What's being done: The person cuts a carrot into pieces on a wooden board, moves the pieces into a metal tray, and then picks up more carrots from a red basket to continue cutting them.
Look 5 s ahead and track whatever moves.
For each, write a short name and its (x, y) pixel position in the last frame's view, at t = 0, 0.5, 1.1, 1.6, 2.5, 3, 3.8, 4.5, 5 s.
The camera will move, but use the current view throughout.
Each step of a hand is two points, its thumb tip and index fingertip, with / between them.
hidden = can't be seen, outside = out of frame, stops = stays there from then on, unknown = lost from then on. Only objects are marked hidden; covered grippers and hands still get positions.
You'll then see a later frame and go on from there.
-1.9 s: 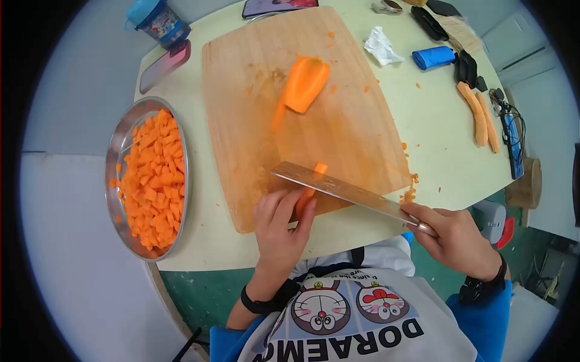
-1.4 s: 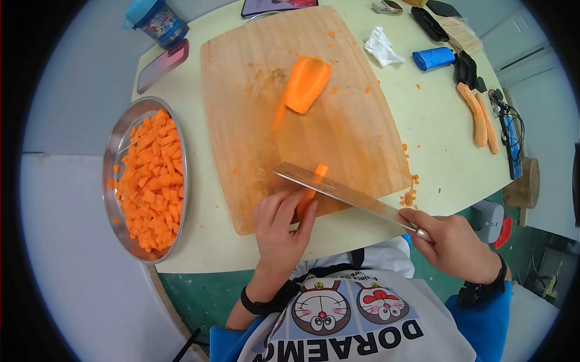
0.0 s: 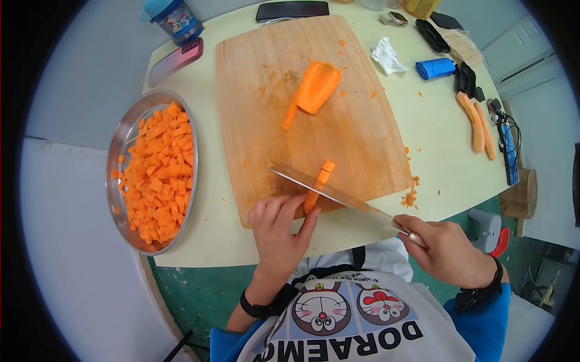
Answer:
steel cleaver: (349, 201) (348, 200) (343, 195) (338, 200) (332, 204) (330, 205) (329, 191) (324, 207) (322, 207)
carrot strip: (317, 188) (318, 186) (316, 187) (315, 190) (314, 191) (314, 192) (312, 194) stops
right hand: (405, 242)/(404, 231) (404, 240)/(402, 230) (400, 239)/(398, 226) (396, 241)/(395, 230) (390, 243)/(390, 234) (390, 244)/(390, 233) (388, 237)/(386, 225) (383, 249)/(383, 238) (383, 251)/(383, 241)

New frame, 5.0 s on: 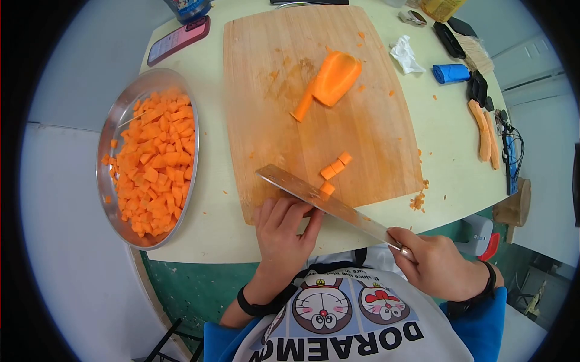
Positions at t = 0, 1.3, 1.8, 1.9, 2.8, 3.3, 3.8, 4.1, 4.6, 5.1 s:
steel cleaver: (335, 207) (329, 202) (370, 165) (386, 162) (428, 174) (418, 176) (426, 185) (406, 191) (384, 190) (388, 181)
thin carrot strip: (304, 104) (304, 104) (304, 104) (304, 104) (304, 104) (304, 104) (305, 142) (334, 190) (334, 186) (330, 191)
left hand: (318, 210)/(312, 204) (320, 211)/(314, 207) (312, 205)/(303, 187) (323, 203)/(306, 169) (225, 130)/(212, 120) (239, 116)/(223, 110) (294, 160)/(280, 154) (314, 199)/(313, 196) (319, 200)/(315, 190) (321, 198)/(316, 192)
right hand: (396, 256)/(396, 245) (388, 247)/(390, 236) (422, 241)/(422, 225) (428, 238)/(429, 224) (443, 233)/(446, 238) (438, 230)/(441, 236) (440, 244)/(441, 245) (430, 245)/(430, 239) (415, 247)/(416, 234) (416, 244)/(418, 231)

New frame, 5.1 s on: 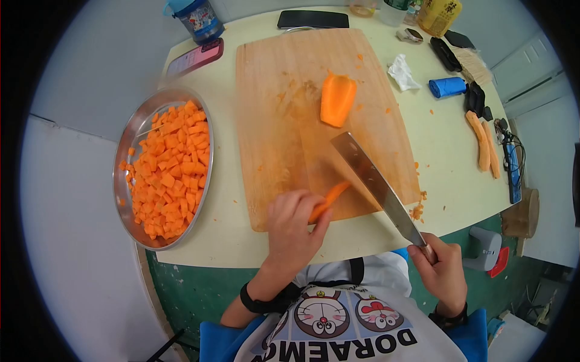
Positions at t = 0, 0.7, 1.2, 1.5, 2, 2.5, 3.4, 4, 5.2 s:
steel cleaver: (383, 191) (367, 213) (365, 208) (366, 207) (352, 213) (352, 213) (359, 204) (349, 220) (342, 224)
thin carrot strip: (328, 200) (337, 194) (335, 194) (334, 194) (322, 206) (324, 203) (323, 206) (319, 209) (314, 216)
left hand: (321, 207)/(316, 201) (326, 209)/(326, 202) (324, 209)/(324, 203) (323, 209)/(323, 203) (319, 218)/(316, 210) (318, 217)/(316, 211) (317, 222)/(313, 214) (315, 222)/(313, 216) (313, 227)/(306, 222)
right hand: (411, 250)/(413, 237) (409, 260)/(412, 243) (410, 256)/(412, 244) (412, 249)/(413, 241) (403, 261)/(403, 247) (403, 259)/(403, 246) (407, 250)/(406, 240) (400, 261)/(401, 250) (396, 264)/(396, 254)

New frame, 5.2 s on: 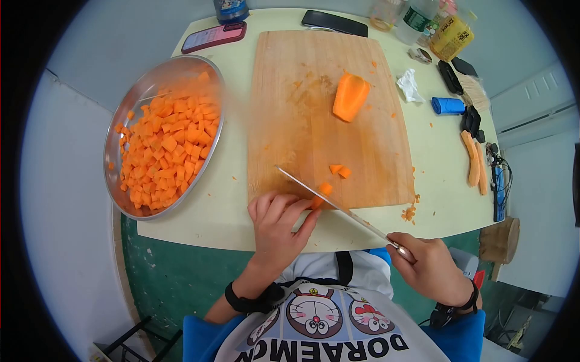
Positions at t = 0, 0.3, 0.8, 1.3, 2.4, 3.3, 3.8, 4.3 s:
steel cleaver: (344, 211) (342, 214) (332, 209) (371, 169) (430, 176) (439, 183) (445, 195) (401, 183)
large carrot chunk: (351, 97) (351, 97) (351, 97) (351, 97) (351, 97) (359, 98) (348, 152) (340, 171)
left hand: (312, 213)/(308, 206) (314, 211)/(309, 203) (309, 214)/(307, 205) (310, 205)/(307, 195) (310, 170)/(301, 159) (344, 114)/(337, 86) (350, 134)/(334, 127) (308, 144)/(301, 145)
right hand: (394, 254)/(395, 244) (390, 256)/(390, 246) (381, 251)/(384, 243) (411, 242)/(412, 231) (440, 237)/(447, 251) (446, 237)/(449, 249) (449, 246)/(448, 250) (432, 231)/(432, 226)

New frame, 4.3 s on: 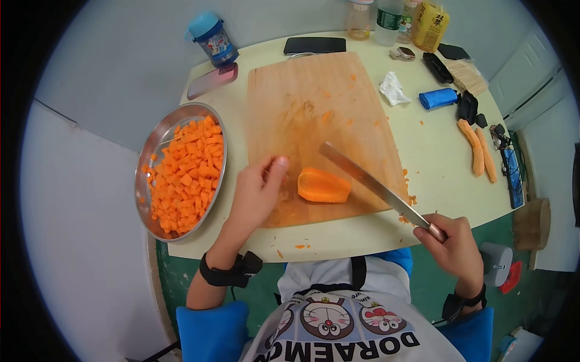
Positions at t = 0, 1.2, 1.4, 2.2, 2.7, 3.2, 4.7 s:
steel cleaver: (381, 188) (386, 142) (387, 148) (376, 167) (344, 197) (330, 190) (341, 185)
large carrot chunk: (324, 186) (323, 187) (313, 182) (325, 200) stops
left hand: (289, 167)/(288, 168) (312, 179)/(308, 185) (302, 171)/(293, 161) (265, 173)/(262, 174) (278, 152)/(288, 144) (283, 151)/(301, 166) (296, 149)/(306, 166)
right hand: (419, 231)/(421, 225) (432, 185)/(430, 182) (431, 189)/(430, 182) (420, 189)/(426, 188) (395, 217)/(399, 212) (392, 214)/(397, 209) (395, 217)/(396, 206)

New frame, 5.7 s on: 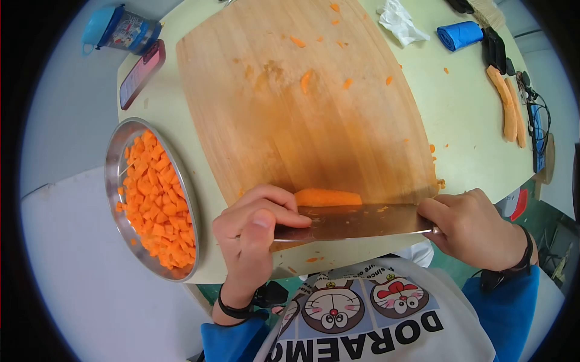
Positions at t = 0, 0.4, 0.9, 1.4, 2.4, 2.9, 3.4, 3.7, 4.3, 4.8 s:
steel cleaver: (353, 223) (344, 226) (347, 223) (341, 225) (350, 213) (329, 261) (330, 256) (329, 260) (339, 254) (342, 249)
left hand: (265, 209)/(296, 219) (253, 210)/(289, 220) (260, 213)/(293, 217) (253, 211)/(288, 215) (256, 195)/(288, 204) (255, 254)/(272, 258) (259, 254)/(273, 258) (242, 253)/(244, 210) (250, 254)/(271, 232) (259, 251)/(286, 229)
right hand: (425, 233)/(429, 222) (425, 237)/(434, 229) (421, 230)/(429, 221) (418, 231)/(428, 224) (411, 221)/(427, 216) (413, 257)/(425, 254) (412, 254)/(420, 248) (412, 253)/(419, 246) (415, 251)/(421, 244) (414, 246)/(422, 239)

